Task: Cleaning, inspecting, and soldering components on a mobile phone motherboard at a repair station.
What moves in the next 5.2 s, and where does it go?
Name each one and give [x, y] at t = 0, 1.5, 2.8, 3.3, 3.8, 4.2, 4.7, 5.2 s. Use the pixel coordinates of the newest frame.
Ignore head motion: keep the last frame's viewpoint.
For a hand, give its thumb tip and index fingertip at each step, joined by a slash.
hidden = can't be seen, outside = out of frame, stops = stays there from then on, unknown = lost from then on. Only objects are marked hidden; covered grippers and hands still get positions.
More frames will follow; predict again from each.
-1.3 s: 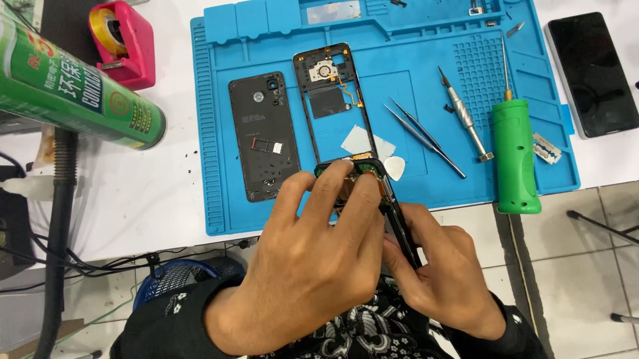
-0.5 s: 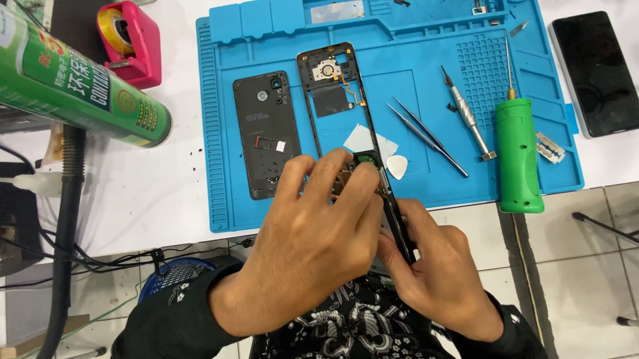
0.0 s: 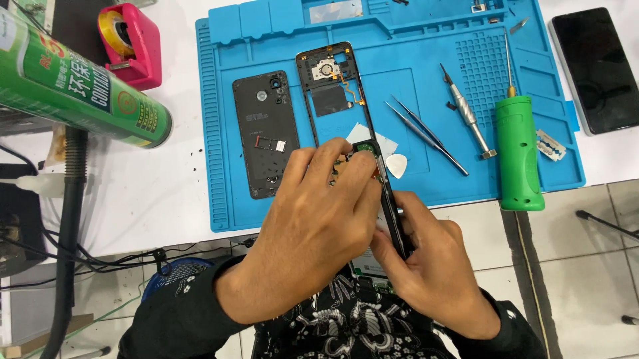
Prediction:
opened smartphone with exposed battery and motherboard: [383, 214] [375, 228] [246, 252] [184, 279] [188, 285] [216, 289] stops
green contact cleaner spray can: [76, 87] [76, 87] [76, 87] [58, 65] [386, 210] [349, 279] [344, 281] [342, 281]
left hand: [365, 176]/[360, 185] [350, 177]/[347, 194] [222, 259]/[237, 217] [163, 276]/[172, 240] [167, 279]/[184, 237] [197, 282]/[214, 237] [199, 286]/[216, 244] [197, 286]/[215, 243]
right hand: [371, 232]/[377, 208] [378, 233]/[379, 194] [271, 214]/[267, 195] outside [296, 291]/[304, 210] [303, 327]/[266, 272] [302, 325]/[269, 272] [303, 324]/[272, 269]

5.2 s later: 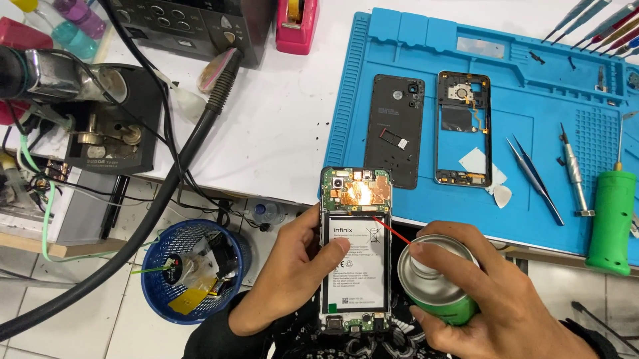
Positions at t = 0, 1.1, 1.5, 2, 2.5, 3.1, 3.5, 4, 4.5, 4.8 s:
opened smartphone with exposed battery and motherboard: [355, 251] [355, 252] [354, 253] [353, 253] [305, 250] [282, 263] [321, 259] [433, 225] [442, 207] [438, 208]
green contact cleaner spray can: [439, 282] [439, 283] [438, 283] [438, 281] [479, 213] [297, 74] stops
left hand: [349, 239]/[358, 208] [348, 241]/[357, 207] [347, 241]/[357, 209] [345, 242]/[355, 210] [294, 238]/[307, 214] [269, 251]/[286, 219] [311, 247]/[325, 217] [433, 208]/[441, 183] [445, 191]/[451, 173] [439, 192]/[450, 178]
right hand: [417, 307]/[413, 248] [420, 309]/[412, 248] [418, 309]/[412, 249] [416, 308]/[412, 247] [479, 228]/[512, 107] [270, 89]/outside [336, 133]/[361, 88] [481, 192]/[483, 191] [483, 179]/[484, 177] [478, 183]/[480, 179]

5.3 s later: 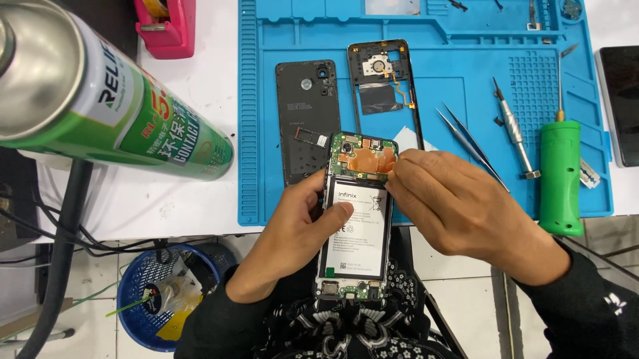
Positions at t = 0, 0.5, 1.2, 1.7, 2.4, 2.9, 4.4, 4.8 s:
opened smartphone with exposed battery and motherboard: [357, 216] [361, 217] [359, 215] [359, 218] [358, 214] [360, 215] [395, 221] [404, 212]
dark metal tweezers: [474, 149] [474, 149] [474, 149] [474, 149] [474, 149] [474, 149] [580, 177] [588, 170]
left hand: [353, 202]/[366, 181] [357, 207]/[367, 179] [356, 203]/[368, 176] [356, 206]/[366, 175] [354, 201]/[366, 177] [356, 204]/[367, 180] [388, 204]/[396, 184] [399, 202]/[403, 173]
right hand: [393, 180]/[398, 183] [390, 188]/[399, 186] [389, 183]/[400, 188] [385, 187]/[400, 190] [381, 181]/[396, 189] [374, 182]/[400, 191] [579, 158]/[592, 170] outside/[571, 164]

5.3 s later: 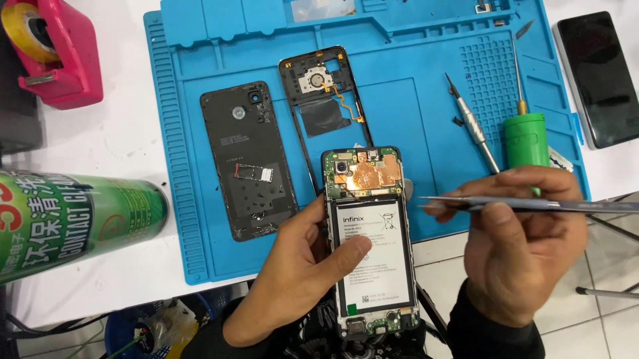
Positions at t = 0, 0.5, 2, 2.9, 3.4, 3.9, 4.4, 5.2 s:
dark metal tweezers: [534, 204] [522, 225] [500, 256] [480, 261] [464, 275] [473, 266] [464, 267] [466, 269]
right hand: [490, 197]/[503, 179] [460, 203]/[490, 205] [443, 219]/[479, 226] [415, 226]/[453, 229] [408, 229]/[416, 234] [417, 227]/[454, 233] [407, 231]/[435, 229] [412, 231]/[453, 239]

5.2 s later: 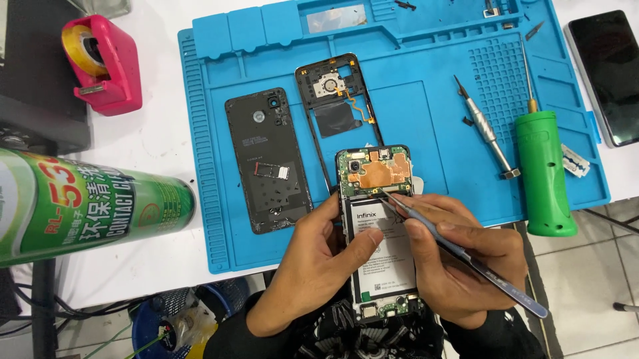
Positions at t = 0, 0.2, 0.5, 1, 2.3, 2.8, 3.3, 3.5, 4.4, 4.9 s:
opened smartphone with exposed battery and motherboard: [380, 235] [381, 236] [376, 237] [374, 257] [411, 280] [407, 287] [421, 290] [416, 292] [411, 312] [407, 307]
dark metal tweezers: [466, 255] [461, 256] [545, 221] [487, 227] [489, 291] [487, 296] [512, 280] [502, 284] [485, 279] [479, 274]
left hand: [379, 229]/[382, 188] [379, 231]/[382, 193] [371, 229]/[375, 193] [372, 221]/[381, 205] [398, 282]/[398, 265] [388, 269]/[365, 281] [368, 292]/[360, 274] [371, 284]/[362, 280] [404, 272]/[394, 211] [396, 266]/[388, 209]
right hand: [414, 221]/[453, 227] [407, 223]/[430, 234] [508, 203]/[513, 197] [429, 236]/[432, 210] [426, 279]/[430, 223] [423, 285]/[434, 224] [439, 285]/[425, 228] [433, 283]/[419, 231] [420, 292]/[398, 249] [414, 288]/[396, 241]

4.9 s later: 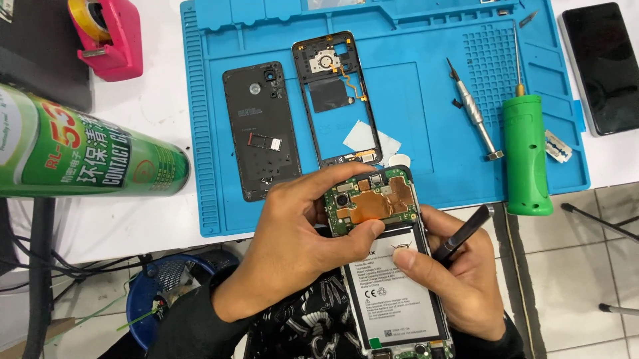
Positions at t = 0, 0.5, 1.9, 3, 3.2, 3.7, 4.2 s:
opened smartphone with exposed battery and motherboard: [387, 265] [381, 251] [349, 241] [348, 244] stops
dark metal tweezers: [457, 239] [455, 215] [473, 188] [469, 198] [467, 204] [472, 206] [458, 192]
left hand: [378, 223]/[375, 172] [368, 202]/[364, 142] [352, 190]/[356, 155] stops
right hand: [396, 250]/[383, 209] [396, 236]/[381, 199] [436, 199]/[441, 187] [428, 206]/[432, 191] [425, 215]/[432, 195] [427, 217]/[433, 197] [428, 198]/[432, 190]

